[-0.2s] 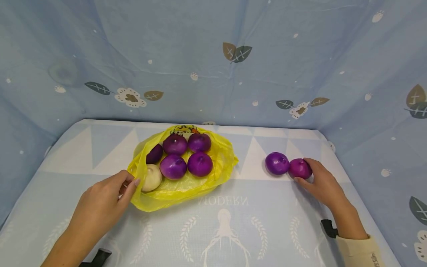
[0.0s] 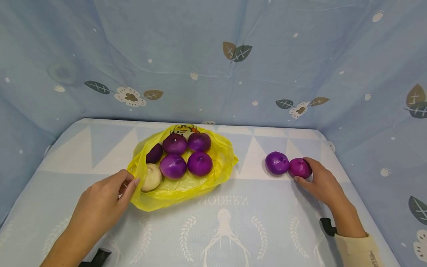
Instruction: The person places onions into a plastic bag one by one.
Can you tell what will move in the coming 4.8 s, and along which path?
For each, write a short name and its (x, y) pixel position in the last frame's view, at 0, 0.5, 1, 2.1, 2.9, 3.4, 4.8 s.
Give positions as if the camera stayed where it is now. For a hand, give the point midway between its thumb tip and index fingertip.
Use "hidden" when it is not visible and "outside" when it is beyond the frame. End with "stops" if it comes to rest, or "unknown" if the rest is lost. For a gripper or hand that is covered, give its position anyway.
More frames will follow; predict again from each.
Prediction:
magenta onion: (300, 168) (300, 168) (302, 171) (303, 179) (301, 177) (279, 166) (168, 186)
right hand: (299, 171) (299, 170) (302, 173) (302, 180) (298, 179) (275, 169) (163, 189)

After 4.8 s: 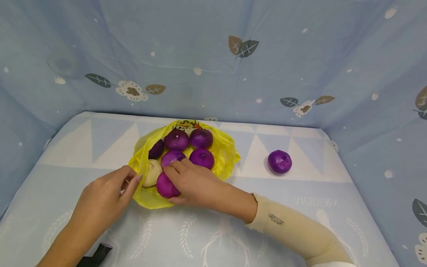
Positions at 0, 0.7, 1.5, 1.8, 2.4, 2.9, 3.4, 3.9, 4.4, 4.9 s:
magenta onion: (169, 184) (166, 192) stops
purple onion: (280, 162) (280, 162) (280, 162) (280, 162) (280, 162) (279, 161) (279, 161) (271, 156) (237, 153) (197, 170)
right hand: (165, 186) (162, 195) (174, 184) (211, 167) (276, 157) (278, 162) (278, 162) (269, 159) (234, 158) (195, 173)

